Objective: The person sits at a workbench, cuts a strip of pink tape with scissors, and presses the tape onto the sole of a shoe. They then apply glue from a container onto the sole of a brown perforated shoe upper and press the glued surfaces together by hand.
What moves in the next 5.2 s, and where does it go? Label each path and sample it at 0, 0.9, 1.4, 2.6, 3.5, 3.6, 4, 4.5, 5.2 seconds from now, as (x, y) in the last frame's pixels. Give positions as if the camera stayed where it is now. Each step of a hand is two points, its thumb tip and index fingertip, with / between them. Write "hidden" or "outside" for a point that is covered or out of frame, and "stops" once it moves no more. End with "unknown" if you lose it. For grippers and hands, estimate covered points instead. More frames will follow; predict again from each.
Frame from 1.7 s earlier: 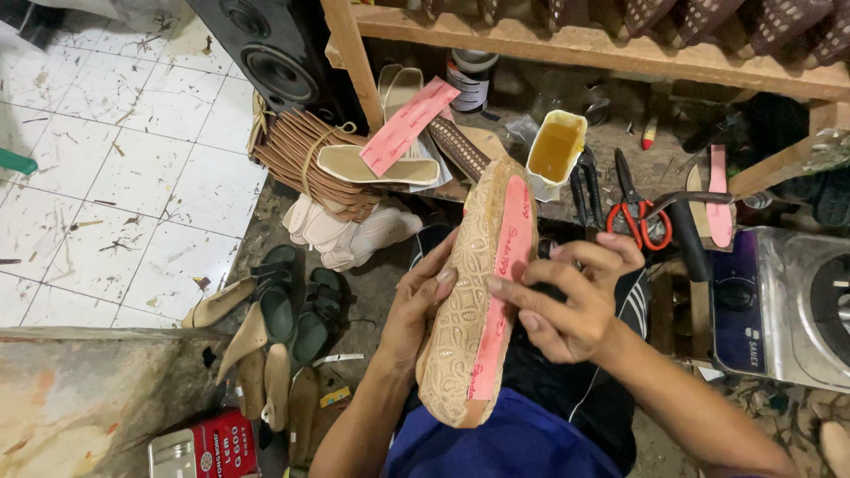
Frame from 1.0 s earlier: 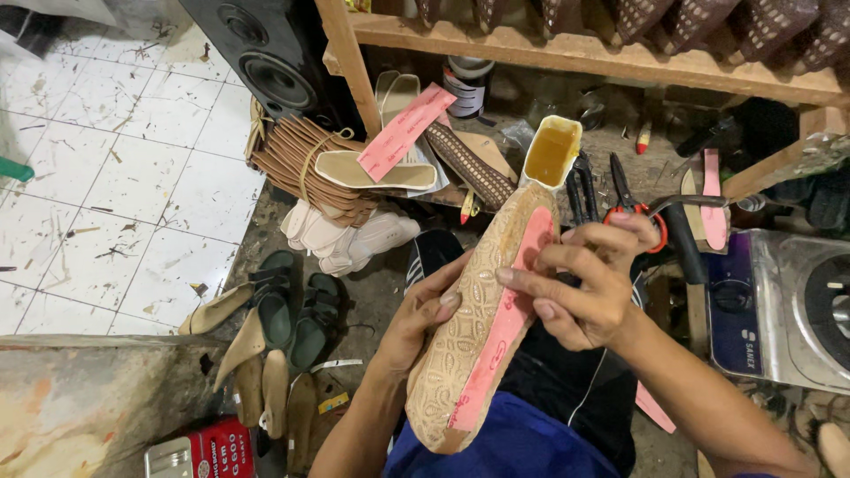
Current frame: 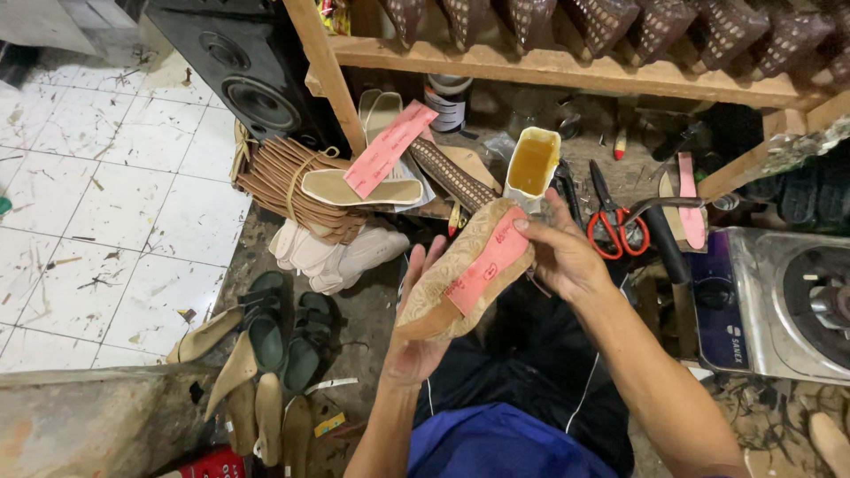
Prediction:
beige patterned shoe with pink sole strip: (467, 270) (455, 272) (470, 290) (465, 287) (462, 279) (463, 279) (456, 276) (447, 276) (469, 259)
left hand: (413, 362)/(432, 246) (456, 320)/(429, 285) (448, 342)/(443, 319) (442, 341)/(439, 319) (448, 331)/(439, 306) (448, 329)/(439, 304) (451, 326)/(437, 297) (456, 318)/(427, 280) (470, 306)/(451, 274)
right hand: (523, 225)/(544, 182) (546, 208)/(532, 202) (531, 283)/(498, 235) (511, 278)/(485, 236) (507, 347)/(478, 303) (504, 344)/(478, 301) (519, 349)/(485, 318) (551, 201)/(537, 180) (544, 339)/(484, 275)

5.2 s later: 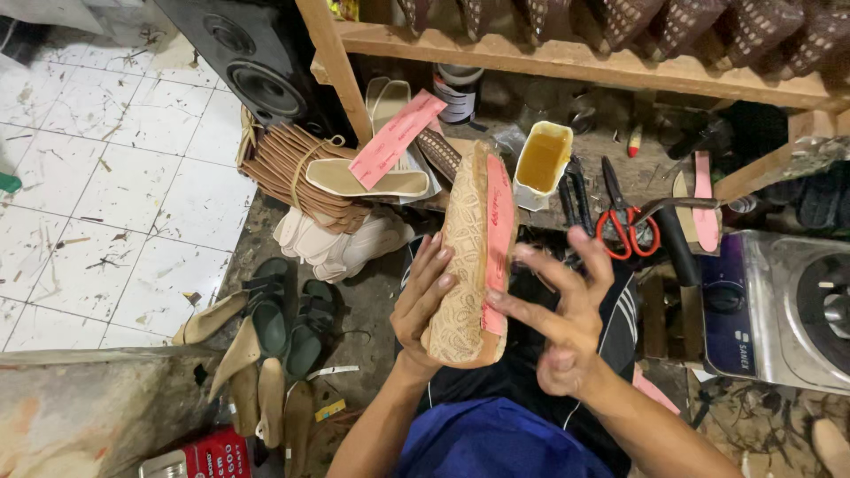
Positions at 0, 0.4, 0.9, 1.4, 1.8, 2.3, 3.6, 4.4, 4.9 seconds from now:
beige patterned shoe with pink sole strip: (473, 258) (476, 261) (470, 262) (469, 261) (470, 263) (470, 259) (483, 279) (457, 259) (466, 254)
left hand: (472, 306)/(454, 273) (473, 309)/(458, 279) (471, 313)/(453, 277) (472, 312)/(454, 275) (473, 312)/(456, 275) (472, 307)/(458, 273) (485, 329)/(464, 271) (464, 298)/(444, 265) (476, 297)/(459, 269)
right hand: (545, 346)/(488, 276) (532, 325)/(495, 270) (533, 347)/(489, 296) (529, 360)/(485, 310) (529, 354)/(487, 308) (522, 327)/(487, 292) (508, 366)/(480, 327) (562, 194)/(550, 180) (527, 331)/(480, 272)

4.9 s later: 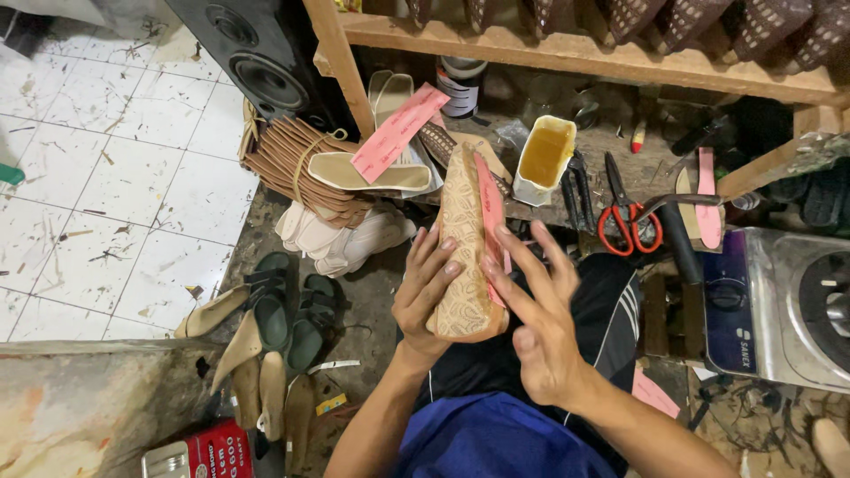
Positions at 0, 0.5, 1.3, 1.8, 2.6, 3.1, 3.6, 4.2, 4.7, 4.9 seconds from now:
beige patterned shoe with pink sole strip: (467, 248) (472, 250) (475, 266) (481, 287) (468, 291) (477, 317) (478, 334) (476, 338) (449, 301) (444, 309)
left hand: (477, 291)/(460, 263) (478, 302)/(462, 271) (480, 303)/(464, 260) (483, 308)/(471, 255) (480, 330)/(469, 270) (438, 290)/(446, 239) (440, 281)/(456, 246) (431, 272)/(461, 250) (429, 261)/(466, 245) (415, 266)/(454, 243)
right hand: (527, 324)/(481, 266) (534, 322)/(490, 274) (541, 340)/(493, 291) (528, 332)/(487, 282) (514, 335)/(478, 283) (495, 292)/(474, 237) (497, 299)/(474, 245) (480, 302)/(469, 259) (529, 164)/(538, 145) (533, 179)/(543, 171)

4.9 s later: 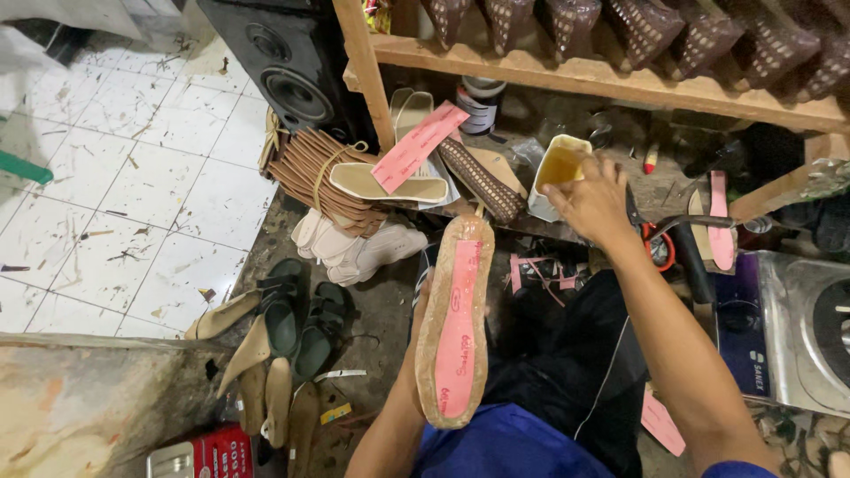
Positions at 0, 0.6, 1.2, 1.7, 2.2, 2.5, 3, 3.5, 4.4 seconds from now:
beige patterned shoe with pink sole strip: (456, 320) (478, 326) (473, 331) (476, 338) (475, 340) (476, 340) (474, 340) (472, 341) (459, 320)
left hand: (429, 276)/(467, 255) (439, 287)/(452, 234) (446, 278)/(453, 237) (447, 276)/(458, 242) (450, 278)/(462, 242) (444, 279)/(460, 242) (446, 281)/(458, 242) (449, 279)/(464, 243) (439, 267)/(483, 262)
right hand: (545, 197)/(556, 189) (499, 299)/(492, 237) (496, 302)/(493, 239) (507, 303)/(494, 254) (510, 301)/(499, 255) (510, 319)/(495, 274) (502, 325)/(488, 287) (514, 305)/(489, 277) (519, 276)/(498, 265)

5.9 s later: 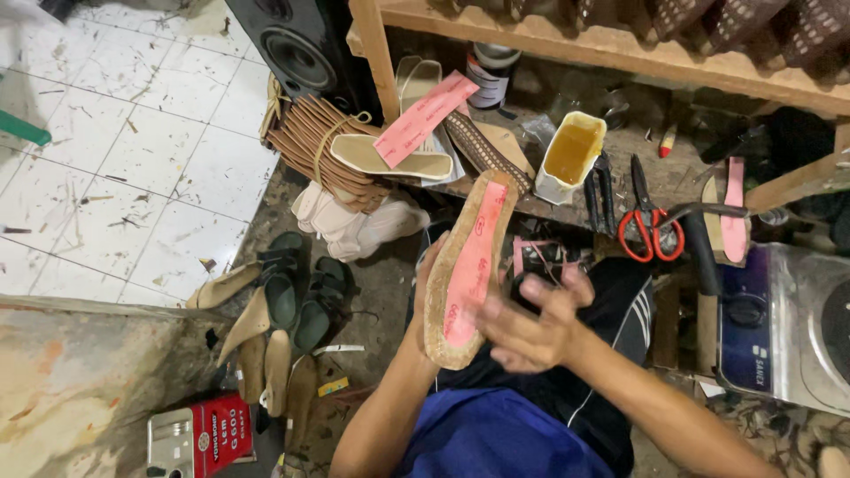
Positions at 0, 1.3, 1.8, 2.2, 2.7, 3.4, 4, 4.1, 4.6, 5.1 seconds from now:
beige patterned shoe with pink sole strip: (467, 270) (464, 291) (532, 241) (423, 86) outside outside outside outside outside outside
brown perforated shoe on a last: hidden hidden outside outside outside outside outside outside (620, 210) (631, 273)
left hand: (440, 235)/(485, 234) (435, 260)/(469, 234) (462, 259)/(459, 217) (391, 188)/(364, 149) outside outside outside outside outside outside
right hand: (492, 333)/(473, 303) (499, 274)/(484, 256) (569, 207)/(565, 178) (596, 204)/(630, 165) (639, 277)/(691, 258) (672, 278)/(746, 258) unknown

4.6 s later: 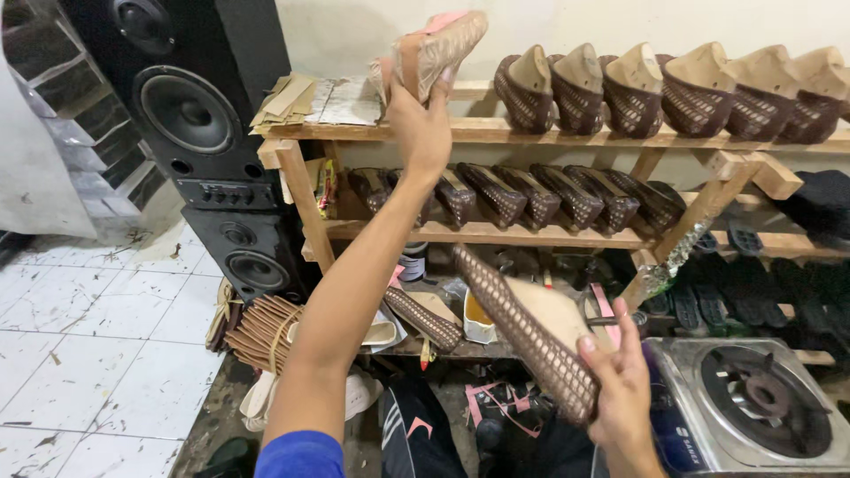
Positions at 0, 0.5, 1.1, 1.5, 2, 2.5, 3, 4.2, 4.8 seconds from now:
beige patterned shoe with pink sole strip: (438, 50) (447, 70) (446, 77) (452, 82) (452, 82) hidden hidden hidden hidden
brown perforated shoe on a last: (531, 332) (572, 393) (578, 417) (584, 403) (533, 471) (421, 439) (417, 408) (418, 403) (466, 357)
left hand: (441, 69)/(416, 57) (461, 68)/(412, 49) (461, 88)/(416, 71) (547, 285)/(536, 251) outside/(512, 424) (382, 423)/(430, 405) (386, 409)/(412, 390) (416, 436)/(391, 394) (472, 404)/(454, 380)
right hand: (587, 340)/(618, 297) (625, 417)/(665, 389) (619, 430)/(655, 406) (625, 405)/(652, 371) (561, 377)/(547, 358) (503, 332)/(480, 304) (507, 329)/(487, 306) (516, 333)/(500, 327) (531, 410)/(473, 351)

